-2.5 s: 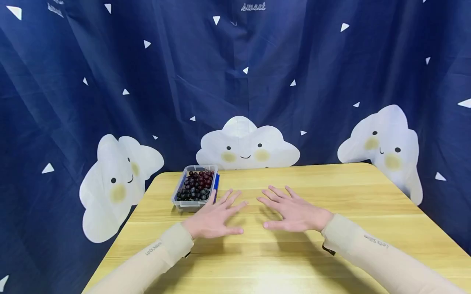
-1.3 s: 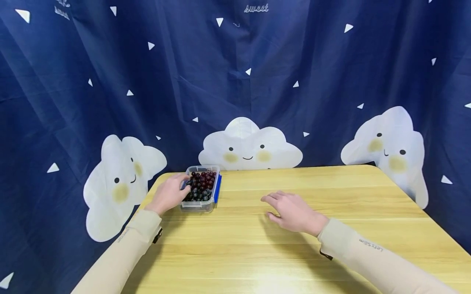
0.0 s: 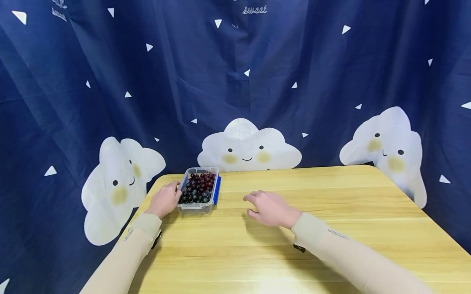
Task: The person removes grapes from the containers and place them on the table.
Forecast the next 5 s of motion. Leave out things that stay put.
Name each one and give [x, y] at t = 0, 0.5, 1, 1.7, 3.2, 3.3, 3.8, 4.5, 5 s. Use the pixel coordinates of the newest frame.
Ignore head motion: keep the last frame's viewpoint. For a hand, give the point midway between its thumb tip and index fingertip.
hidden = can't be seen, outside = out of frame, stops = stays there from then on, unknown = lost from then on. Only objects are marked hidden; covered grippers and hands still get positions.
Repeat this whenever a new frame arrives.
clear plastic container with blue clips: [198, 192] [198, 192] [198, 192] [199, 191] [204, 193] [205, 194] [209, 197] [218, 201] [224, 204]
bunch of black grapes: [195, 197] [195, 197] [195, 197] [196, 197] [201, 200] [202, 200] [207, 204] [216, 210] [223, 214]
left hand: [177, 187] [177, 187] [177, 187] [177, 187] [182, 190] [182, 191] [187, 195] [195, 202] [201, 206]
right hand: [245, 206] [231, 195] [219, 188] [212, 182] [216, 187] [217, 187] [222, 189] [231, 194] [237, 198]

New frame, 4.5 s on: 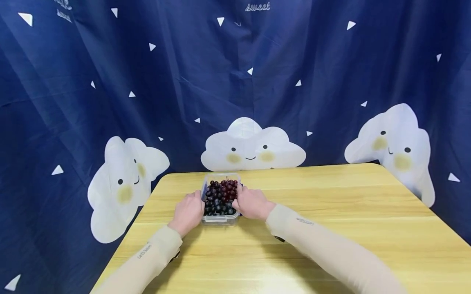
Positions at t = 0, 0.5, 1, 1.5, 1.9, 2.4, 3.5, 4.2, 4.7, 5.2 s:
clear plastic container with blue clips: [222, 200] [227, 203] [233, 206] [237, 208] stops
bunch of black grapes: [219, 209] [226, 213] [232, 216] [236, 219] stops
left hand: [198, 201] [204, 204] [210, 207] [214, 210] [215, 211] [215, 209] [216, 197] stops
right hand: [234, 193] [241, 196] [247, 199] [251, 202] [252, 203] [252, 203] [253, 203] [243, 202] [229, 213] [225, 220]

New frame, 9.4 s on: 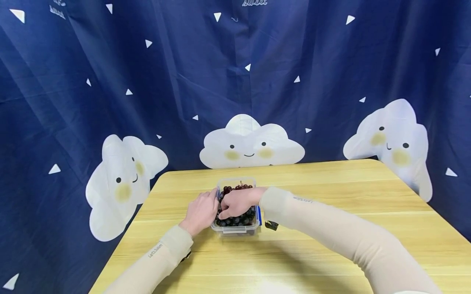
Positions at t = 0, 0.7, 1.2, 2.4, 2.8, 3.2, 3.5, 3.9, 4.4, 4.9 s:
bunch of black grapes: [236, 217] [235, 216] [235, 212] [246, 195] [256, 185] [268, 178] [274, 177] [276, 180] [274, 183] [274, 187]
right hand: [225, 218] [221, 223] [223, 220] [239, 196] [249, 186] [260, 177] [267, 177] [269, 180] [269, 184] [267, 186]

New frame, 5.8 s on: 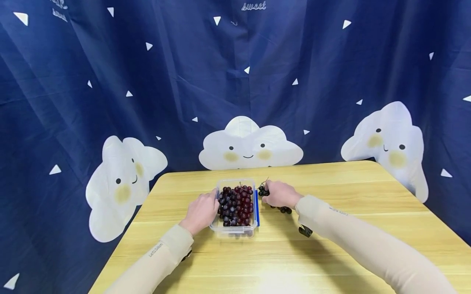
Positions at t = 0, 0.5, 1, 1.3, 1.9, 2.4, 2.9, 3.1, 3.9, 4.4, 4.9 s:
bunch of black grapes: [274, 201] [270, 209] stops
right hand: [263, 197] [262, 200] [265, 189] [267, 202] [267, 210] [269, 194] [263, 191] [261, 192] [263, 190] stops

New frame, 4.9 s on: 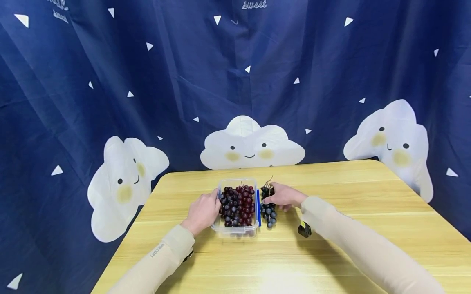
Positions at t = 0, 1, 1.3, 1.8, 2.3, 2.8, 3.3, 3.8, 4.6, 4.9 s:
right hand: [266, 192] [267, 191] [268, 189] [269, 189] [261, 186] [246, 186] [239, 188] [236, 188] [234, 192] [235, 193]

